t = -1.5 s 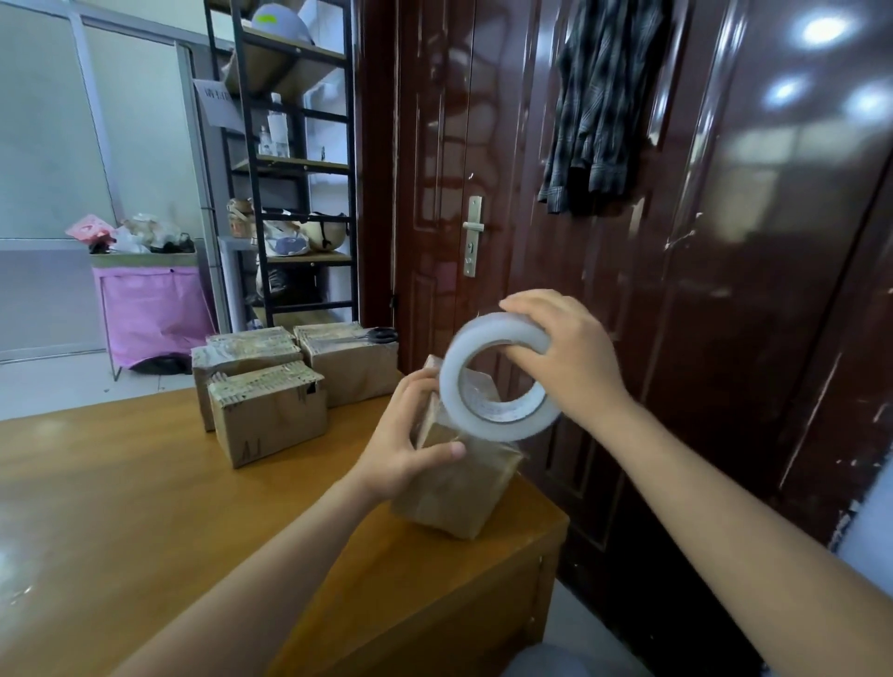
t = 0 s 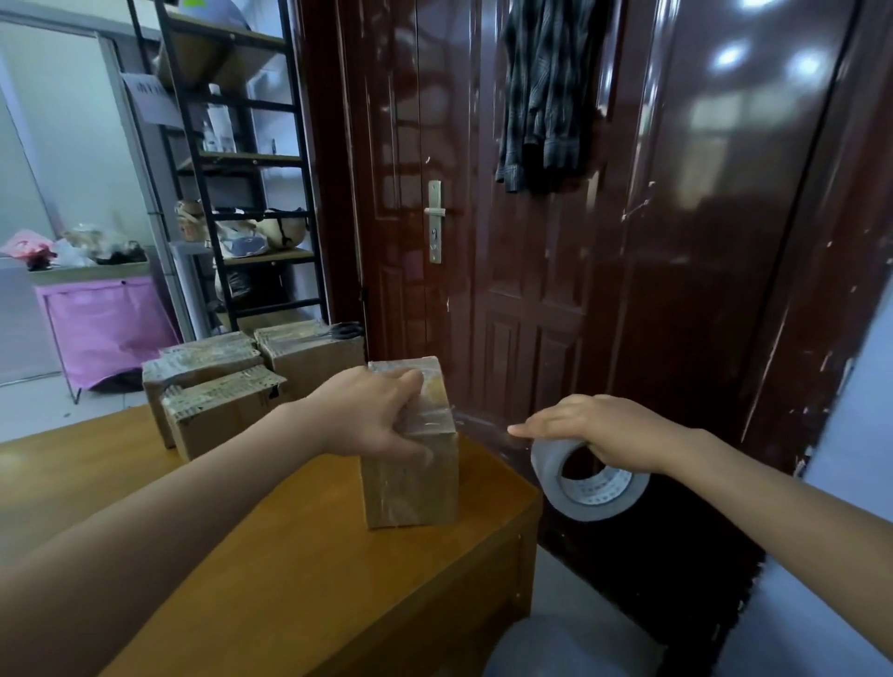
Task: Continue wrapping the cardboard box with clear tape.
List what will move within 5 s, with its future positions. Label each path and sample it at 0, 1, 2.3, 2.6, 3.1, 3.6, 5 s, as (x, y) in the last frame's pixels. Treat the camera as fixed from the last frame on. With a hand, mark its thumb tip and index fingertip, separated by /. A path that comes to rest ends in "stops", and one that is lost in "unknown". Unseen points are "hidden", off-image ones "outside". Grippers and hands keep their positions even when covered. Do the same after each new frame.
roll of clear tape: (589, 468) (507, 449) (477, 385) (393, 366) (400, 369) (560, 459) (449, 460)
large tape-wrapped cardboard box: (410, 447) (388, 443) (393, 451) (386, 453) (369, 457) (370, 442) (333, 465)
left hand: (440, 457)/(419, 397) (389, 459)/(365, 396) (439, 443)/(422, 368) (397, 436)/(377, 380) (360, 444)/(354, 392) (358, 447)/(353, 400) (405, 482)/(402, 376)
right hand: (599, 430)/(509, 419) (502, 405)/(402, 398) (500, 370)/(476, 308) (409, 341)/(381, 295) (431, 365)/(391, 301) (575, 426)/(486, 417) (440, 441)/(407, 377)

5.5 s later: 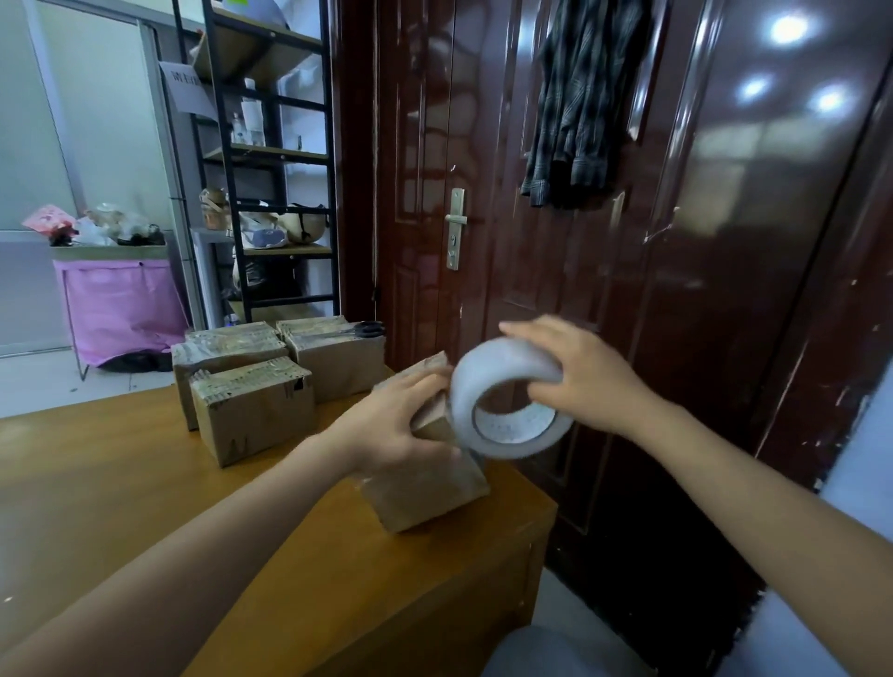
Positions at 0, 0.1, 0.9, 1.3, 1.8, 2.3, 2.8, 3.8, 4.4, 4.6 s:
roll of clear tape: (512, 398) (508, 374) (522, 416) (547, 454) (565, 470) (483, 448) (492, 464) (464, 466) (464, 460) (478, 388)
large tape-wrapped cardboard box: (421, 454) (453, 464) (416, 449) (404, 442) (407, 443) (366, 436) (373, 434) (358, 446) (358, 448) (386, 439)
left hand: (469, 448)/(466, 374) (481, 438)/(471, 370) (412, 452)/(399, 402) (391, 448)/(381, 403) (397, 448)/(387, 399) (334, 451)/(324, 419) (342, 449)/(326, 413) (323, 479)/(308, 459) (416, 474)/(427, 419) (439, 429)/(434, 388)
right hand: (527, 382)/(496, 317) (513, 350)/(488, 298) (550, 411)/(495, 352) (569, 431)/(499, 405) (586, 445)/(511, 423) (501, 424)/(435, 387) (515, 431)/(438, 372) (456, 435)/(388, 365) (486, 449)/(450, 390) (489, 366)/(450, 314)

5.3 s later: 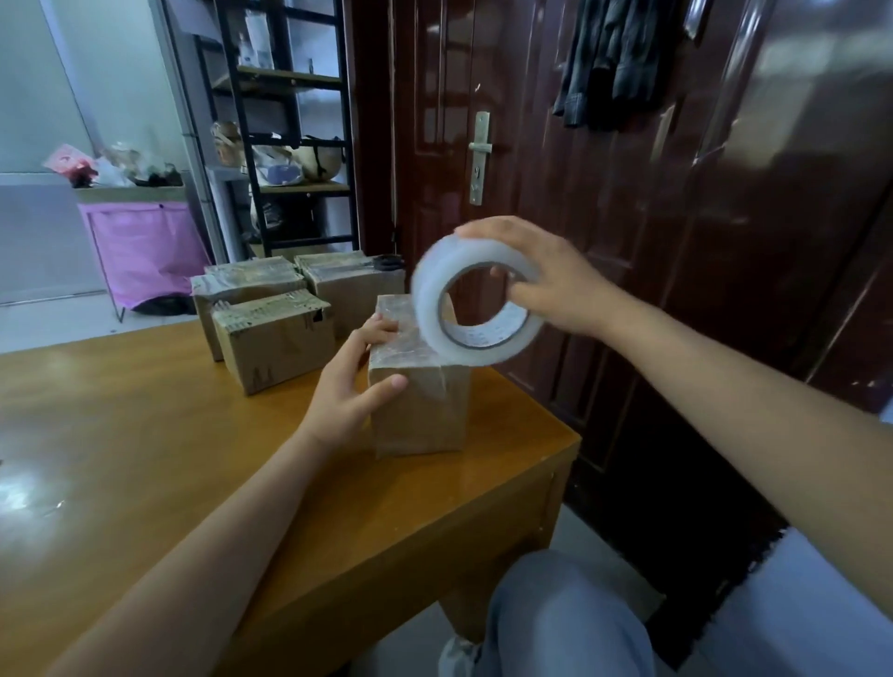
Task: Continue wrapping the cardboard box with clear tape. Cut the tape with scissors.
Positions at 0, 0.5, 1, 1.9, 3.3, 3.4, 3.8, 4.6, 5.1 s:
roll of clear tape: (479, 300) (558, 398) (555, 400) (519, 366) (456, 402) stops
large tape-wrapped cardboard box: (419, 380) (419, 374) (423, 381) (386, 372) (386, 358) (383, 354) (381, 357) (419, 342) (429, 347)
black-handled scissors: (373, 264) (373, 264) (373, 264) (373, 264) (373, 264) (370, 266) (385, 264) (493, 341) (470, 350)
left hand: (409, 369)/(401, 333) (411, 367)/(398, 331) (471, 407)/(479, 320) (380, 383)/(363, 325) (440, 345)/(445, 305) (431, 341)/(446, 305) (430, 349)/(451, 308) (422, 328)/(409, 341) (431, 348)/(413, 333)
right hand: (515, 290)/(456, 232) (582, 375)/(507, 362) (577, 373)/(505, 361) (504, 320)/(424, 316) (388, 245)/(382, 244) (388, 260)/(382, 257) (402, 261)/(411, 261) (478, 370)/(465, 368) (467, 400)/(448, 414)

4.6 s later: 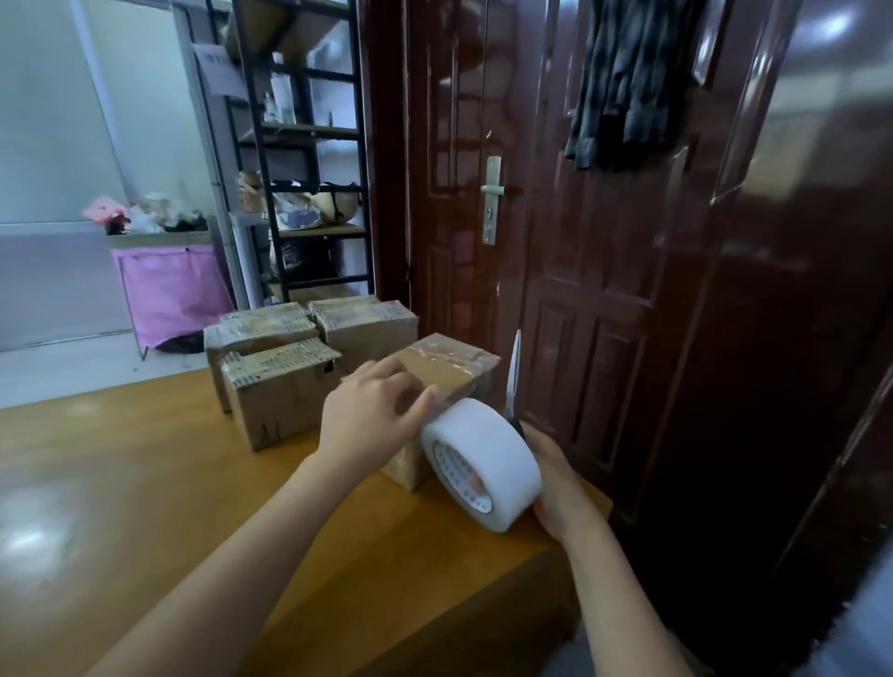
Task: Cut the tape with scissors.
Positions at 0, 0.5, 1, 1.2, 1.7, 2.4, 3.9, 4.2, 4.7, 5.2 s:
large tape-wrapped cardboard box: (433, 398) (441, 402) (462, 394) (449, 390) (450, 386) (454, 383) (458, 384) (456, 383) (449, 378) (439, 384)
black-handled scissors: (512, 398) (487, 407) (477, 397) (499, 380) (515, 402) (508, 402) (519, 393) (526, 379) (412, 288) (370, 313)
left hand: (435, 385)/(422, 395) (445, 406)/(426, 387) (438, 398)/(433, 376) (439, 396)/(437, 380) (437, 396)/(441, 378) (454, 399)/(445, 377) (454, 403)/(448, 373) (452, 391)/(445, 379) (440, 380)/(446, 387) (444, 389)/(445, 387)
right hand: (496, 428)/(482, 428) (484, 462)/(464, 479) (476, 448)/(472, 446) (482, 406)/(497, 391) (511, 425)/(525, 381) (525, 418)/(524, 382) (535, 416)/(544, 378) (527, 397)/(543, 377) (427, 296)/(434, 289) (393, 290)/(387, 289)

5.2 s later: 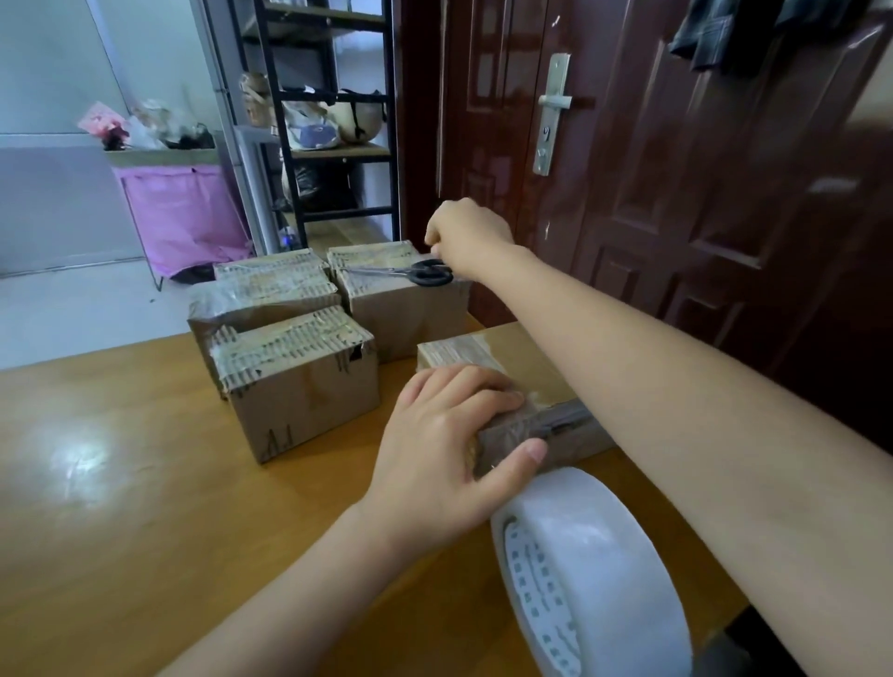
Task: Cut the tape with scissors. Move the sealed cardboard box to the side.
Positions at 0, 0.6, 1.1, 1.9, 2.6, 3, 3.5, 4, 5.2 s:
roll of clear tape: (590, 586) (587, 595) (587, 593) (573, 579) (659, 549) (578, 589) (583, 574) stops
large tape-wrapped cardboard box: (516, 398) (543, 399) (553, 402) (542, 403) (540, 400) (540, 400) (540, 400) (532, 362) (471, 341)
left hand: (541, 426)/(527, 405) (548, 445)/(528, 405) (530, 410)/(529, 412) (531, 444)/(518, 399) (531, 451)/(475, 344) (482, 420)/(439, 344) (449, 398)/(394, 345) (487, 425)/(434, 341) (427, 412)/(438, 330)
right hand: (441, 241)/(431, 238) (552, 431)/(528, 485) (533, 442)/(525, 481) (577, 452)/(549, 476) (617, 432)/(604, 480) (459, 557)/(472, 596) (689, 344)/(646, 345) (605, 370)/(626, 330) (526, 378)/(564, 304)

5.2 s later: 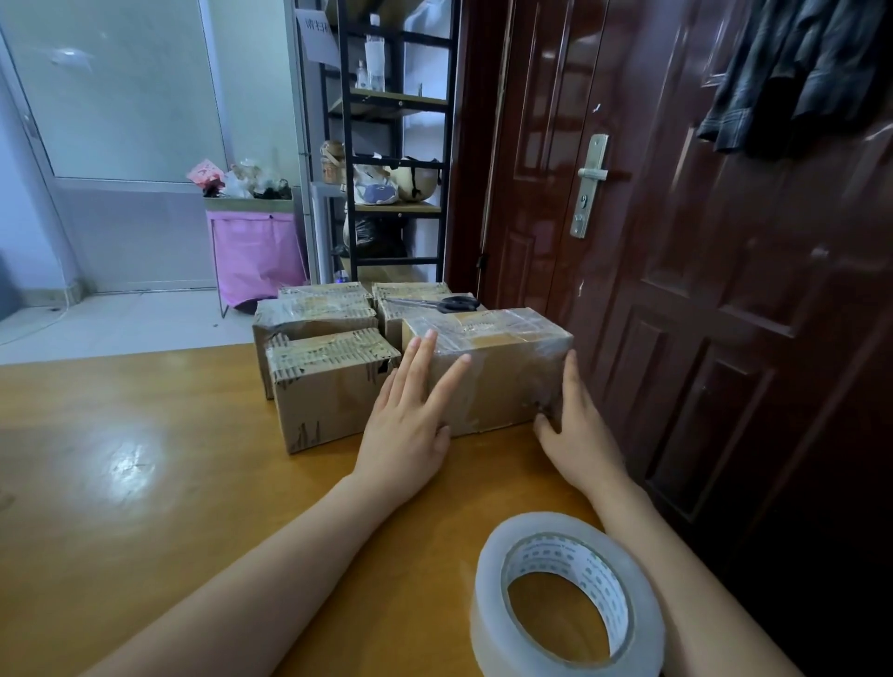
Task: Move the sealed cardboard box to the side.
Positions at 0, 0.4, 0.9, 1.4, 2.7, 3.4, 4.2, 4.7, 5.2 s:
large tape-wrapped cardboard box: (488, 371) (473, 359) stops
small cardboard box with torn corner: (412, 292) (412, 292) (412, 292) (412, 292) (415, 286) (442, 196) (529, 373) (513, 434) (508, 424)
left hand: (441, 430)/(457, 353) (344, 331)/(321, 314) (333, 352)/(318, 334) (341, 344)/(331, 338) (329, 338)/(338, 336) (333, 340)/(339, 334) (337, 350)/(361, 335) (350, 375)/(357, 349) (342, 284)/(335, 286)
right hand: (536, 409)/(576, 344) (547, 410)/(588, 349) (574, 355)/(581, 323) (449, 236)/(460, 253) (428, 284)/(465, 278) (471, 196)/(482, 211) (592, 342)/(598, 359) (540, 397)/(569, 412) (537, 315)/(546, 317)

